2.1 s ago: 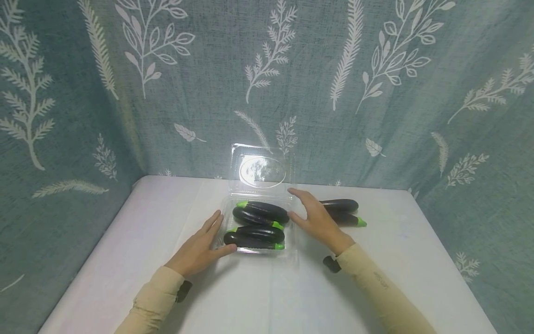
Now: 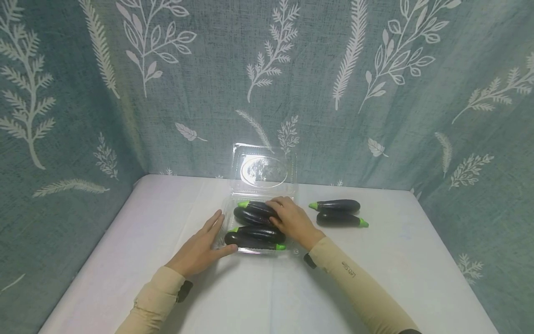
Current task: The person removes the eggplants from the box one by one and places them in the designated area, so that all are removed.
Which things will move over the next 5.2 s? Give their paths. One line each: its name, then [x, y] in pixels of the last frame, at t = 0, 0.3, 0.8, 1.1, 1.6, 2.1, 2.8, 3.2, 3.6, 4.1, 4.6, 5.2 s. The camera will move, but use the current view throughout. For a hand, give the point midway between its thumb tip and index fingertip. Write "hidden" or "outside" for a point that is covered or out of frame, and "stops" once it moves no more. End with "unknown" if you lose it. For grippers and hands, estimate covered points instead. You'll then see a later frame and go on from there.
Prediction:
dark purple eggplant with green stem: [264, 210] [264, 210] [264, 209] [263, 207] [263, 205] [268, 200] [286, 203] [300, 207] [314, 209] [329, 211] [342, 223] [346, 231]
right hand: [261, 210] [261, 210] [261, 209] [261, 207] [263, 204] [269, 200] [287, 203] [299, 207] [313, 209] [328, 212] [341, 223] [342, 229]

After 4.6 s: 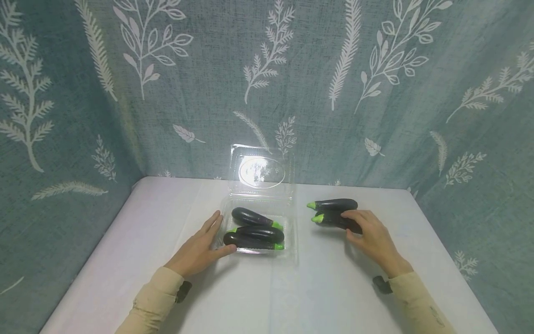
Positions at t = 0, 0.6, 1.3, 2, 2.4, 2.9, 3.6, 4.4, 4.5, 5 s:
dark purple eggplant with green stem: [338, 221] [340, 229] stops
right hand: [338, 222] [339, 227] [341, 228] [339, 228] [339, 225] [329, 216] [306, 196] [271, 185] [267, 186] [248, 197]

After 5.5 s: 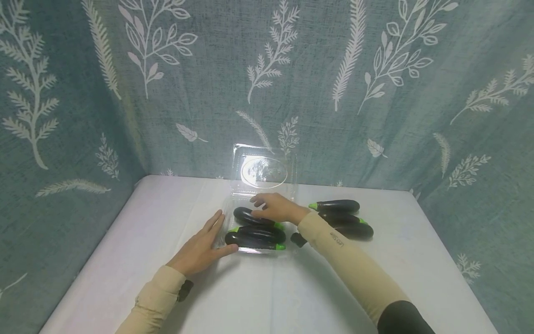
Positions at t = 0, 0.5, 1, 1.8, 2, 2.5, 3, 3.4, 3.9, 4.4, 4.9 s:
dark purple eggplant with green stem: [256, 219] [256, 219] [255, 219] [254, 211] [253, 206] [261, 194] [272, 196] [288, 191] [315, 193] [336, 203] [345, 221]
right hand: [245, 207] [242, 213] [242, 215] [242, 207] [242, 203] [253, 191] [263, 195] [281, 191] [307, 194] [329, 203] [335, 220]

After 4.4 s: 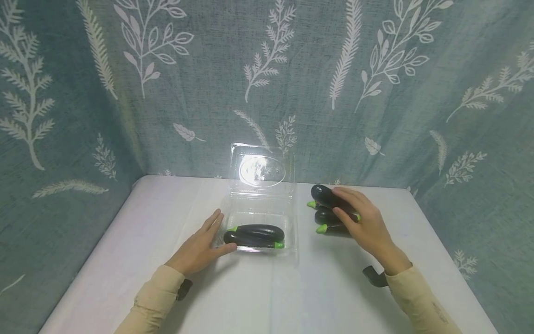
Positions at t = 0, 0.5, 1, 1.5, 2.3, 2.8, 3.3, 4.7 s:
dark purple eggplant with green stem: [334, 201] [342, 218] [345, 232] [344, 235] stops
right hand: [326, 201] [333, 218] [334, 230] [333, 234] [333, 236] [332, 234] [331, 228] [296, 219]

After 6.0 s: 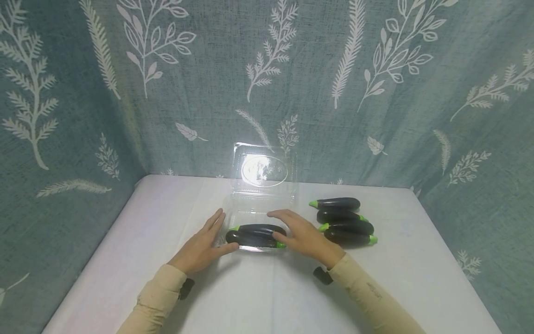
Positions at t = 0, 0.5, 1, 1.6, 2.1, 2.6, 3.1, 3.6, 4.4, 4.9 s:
dark purple eggplant with green stem: [260, 229] [260, 229] [260, 229] [260, 229] [259, 228] [257, 225] [256, 222] [261, 216] [293, 216] [316, 213]
right hand: [264, 224] [256, 225] [253, 224] [253, 228] [253, 227] [252, 224] [252, 221] [260, 216] [293, 216] [314, 214]

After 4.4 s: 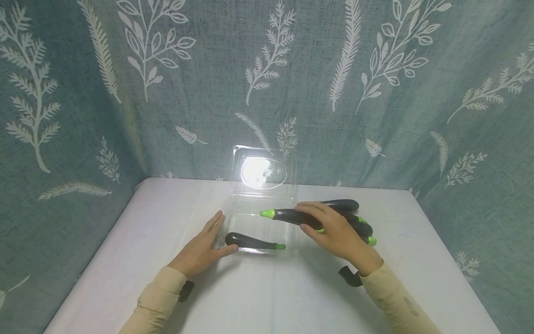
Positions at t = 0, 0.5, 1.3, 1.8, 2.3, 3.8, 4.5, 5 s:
dark purple eggplant with green stem: [292, 217] [314, 215] [340, 222] [351, 230] [354, 241] [353, 255] stops
right hand: [291, 217] [312, 215] [337, 223] [348, 231] [351, 240] [351, 251] [348, 237] [338, 231]

